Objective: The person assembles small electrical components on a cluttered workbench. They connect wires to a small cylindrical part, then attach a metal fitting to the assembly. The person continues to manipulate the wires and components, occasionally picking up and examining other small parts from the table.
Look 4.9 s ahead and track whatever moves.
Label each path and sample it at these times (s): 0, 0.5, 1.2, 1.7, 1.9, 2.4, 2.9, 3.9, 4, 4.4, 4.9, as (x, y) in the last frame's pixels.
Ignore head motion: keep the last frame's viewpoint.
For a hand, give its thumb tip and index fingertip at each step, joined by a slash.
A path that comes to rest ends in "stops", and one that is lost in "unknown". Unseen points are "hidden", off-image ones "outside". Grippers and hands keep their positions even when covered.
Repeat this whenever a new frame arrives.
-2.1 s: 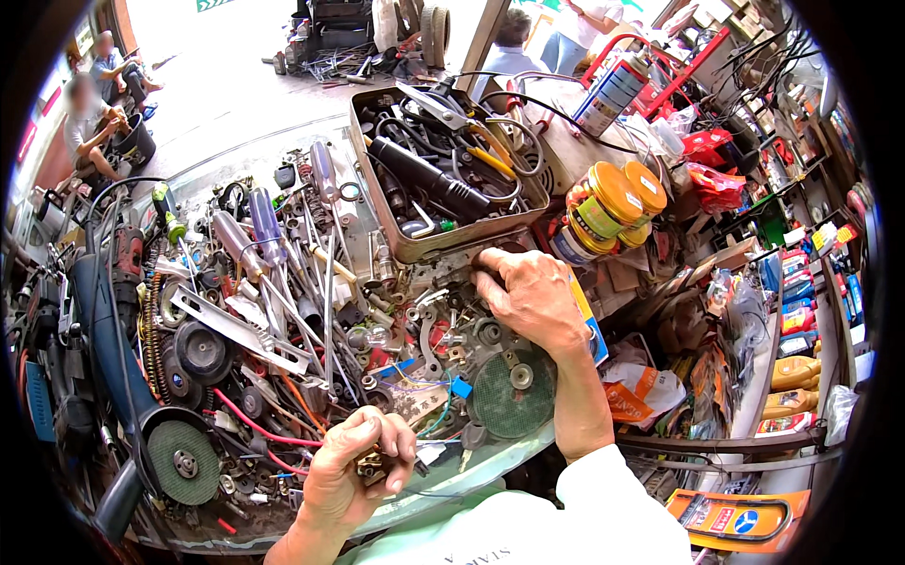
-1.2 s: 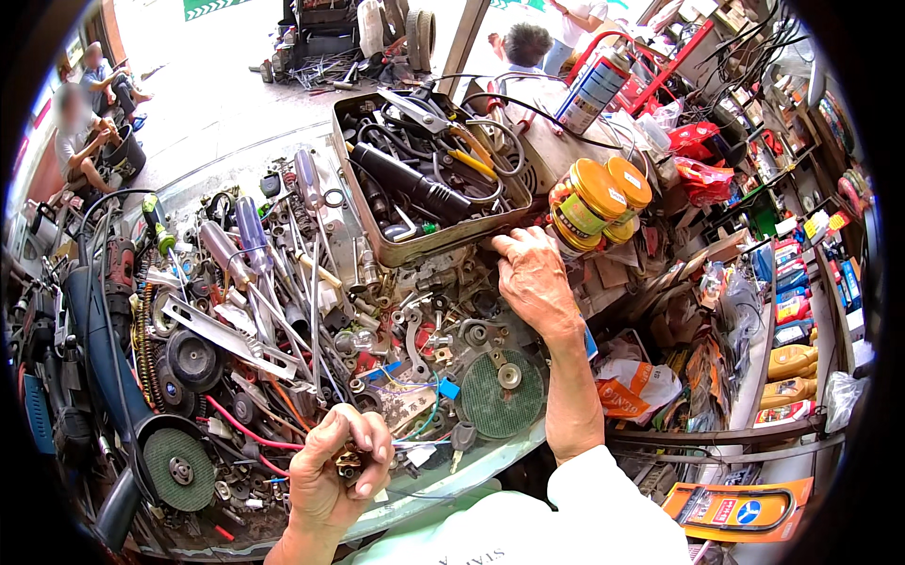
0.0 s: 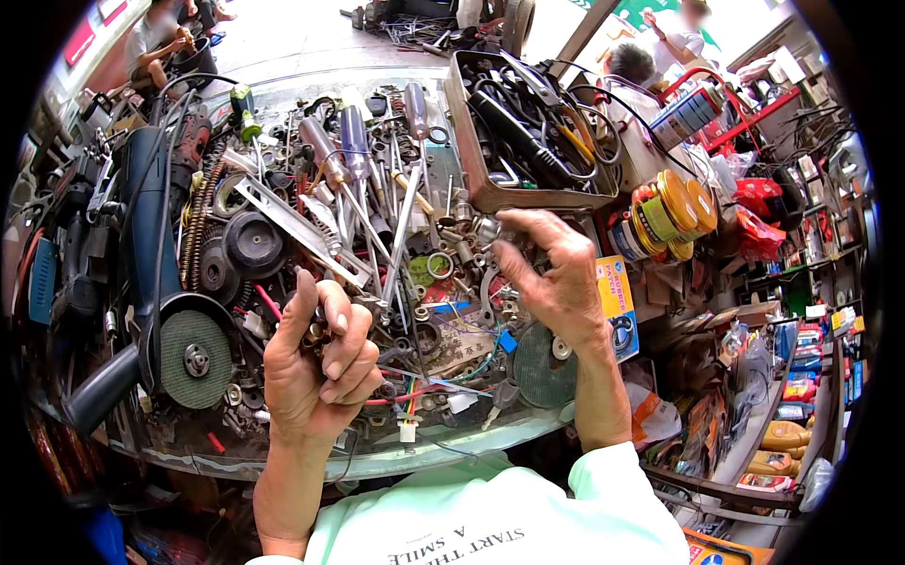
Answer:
handful of metal nuts and bushings: (317, 333) (311, 334) (327, 333) (331, 338) (335, 334) (381, 349) (319, 325) (310, 332) (303, 335) (306, 332) (293, 323)
left hand: (291, 273)/(333, 325) (286, 274)/(328, 332) (299, 278)/(346, 333) (307, 281)/(352, 338) (310, 280)/(356, 337) (341, 285)/(417, 277) (283, 282)/(331, 277) (284, 279)/(332, 312) (279, 277)/(326, 312) (280, 275)/(329, 307) (265, 269)/(313, 299)
right hand: (500, 247)/(505, 217) (516, 248)/(523, 232) (471, 267)/(472, 248) (478, 250)/(480, 235) (457, 247)/(462, 236) (472, 249)/(477, 230) (471, 251)/(471, 236) (474, 287)/(484, 277) (476, 280)/(485, 271) (437, 335)/(427, 308) (482, 257)/(491, 243)

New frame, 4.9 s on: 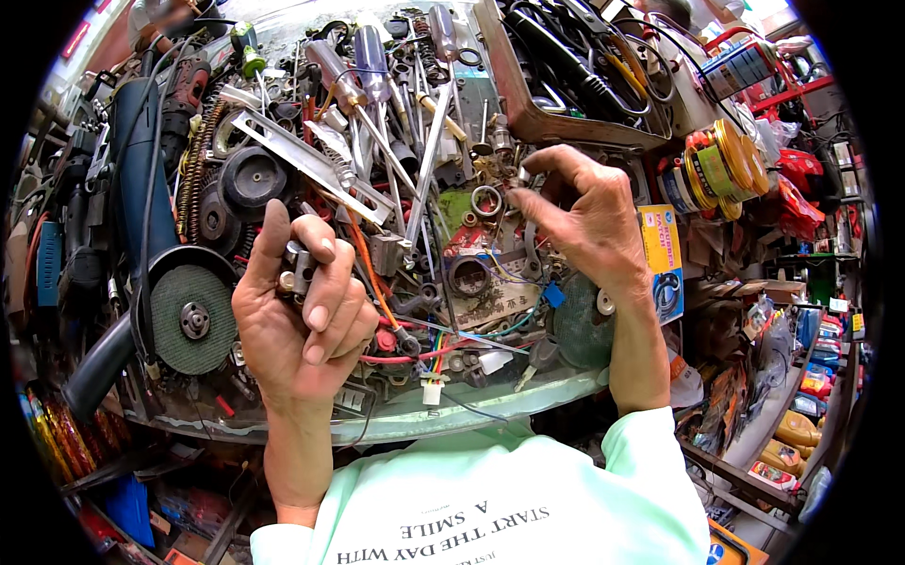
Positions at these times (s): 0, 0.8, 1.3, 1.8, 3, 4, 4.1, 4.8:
handful of metal nuts and bushings: (296, 273) (313, 279) (321, 284) (325, 279) (293, 274) (291, 273) (290, 273) (279, 275)
slotted flat steel bar: (428, 162) (428, 162) (428, 162) (428, 162) (428, 162) (428, 162) (428, 162) (467, 123)
round metal washer with tab: (605, 301) (605, 301) (605, 301) (590, 287) hidden hidden hidden hidden
left hand: (265, 210)/(317, 242) (287, 214)/(337, 255) (296, 215)/(347, 261) (299, 215)/(351, 258) (259, 209)/(309, 218) (239, 213)/(284, 202) (240, 213)/(285, 201) (229, 213)/(268, 204)
right hand: (522, 195)/(533, 179) (540, 286)/(553, 279) (552, 366)/(540, 340) (602, 301)/(608, 289) (472, 288)/(463, 242) (487, 230)/(503, 207) (474, 229)/(490, 210) (493, 163)/(505, 133)

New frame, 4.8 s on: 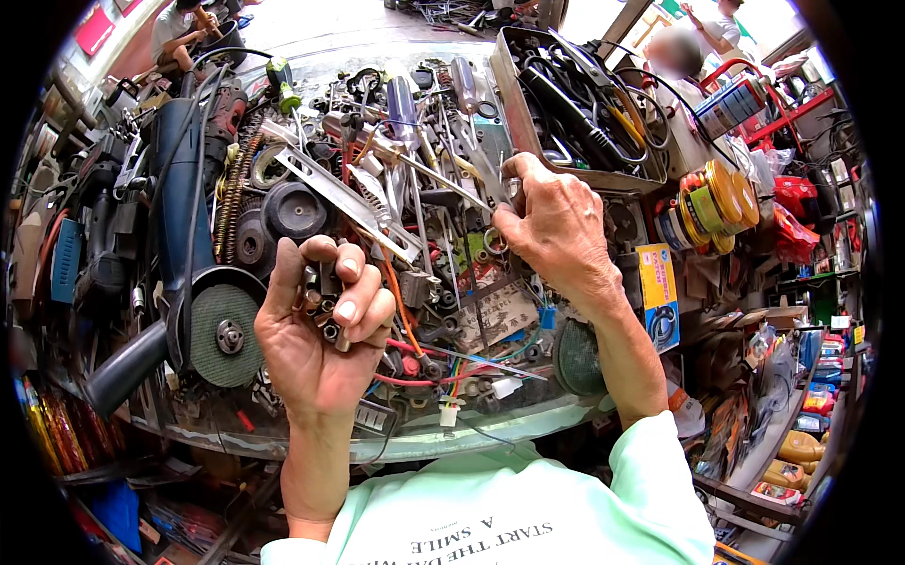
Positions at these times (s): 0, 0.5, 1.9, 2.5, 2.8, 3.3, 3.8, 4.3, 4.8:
handful of metal nuts and bushings: (322, 299) (317, 299) (260, 280) (259, 282) (262, 281) (267, 276) (270, 276) (258, 279) (251, 277)
wide slotted metal bracket: (346, 203) (346, 203) (346, 203) (346, 203) (346, 203) (346, 203) (346, 203) (332, 195) (325, 204)
red wire harness with white connector: (409, 383) (409, 383) (409, 383) (382, 353) (400, 354) (360, 357) (392, 381) stops
left hand: (276, 240)/(320, 237) (271, 242)/(317, 236) (227, 217)/(281, 229) (226, 222)/(278, 231) (229, 220)/(278, 224) (239, 222)/(280, 227) (245, 227)/(288, 233) (231, 228)/(270, 233) (222, 230)/(263, 238)
right hand: (506, 209)/(518, 183) (447, 305)/(428, 264) (536, 231)/(549, 225) (399, 357)/(427, 348) (432, 362)/(443, 353) (390, 369)/(397, 363) (442, 303)/(446, 226) (392, 324)/(399, 266) (367, 356)/(350, 299)

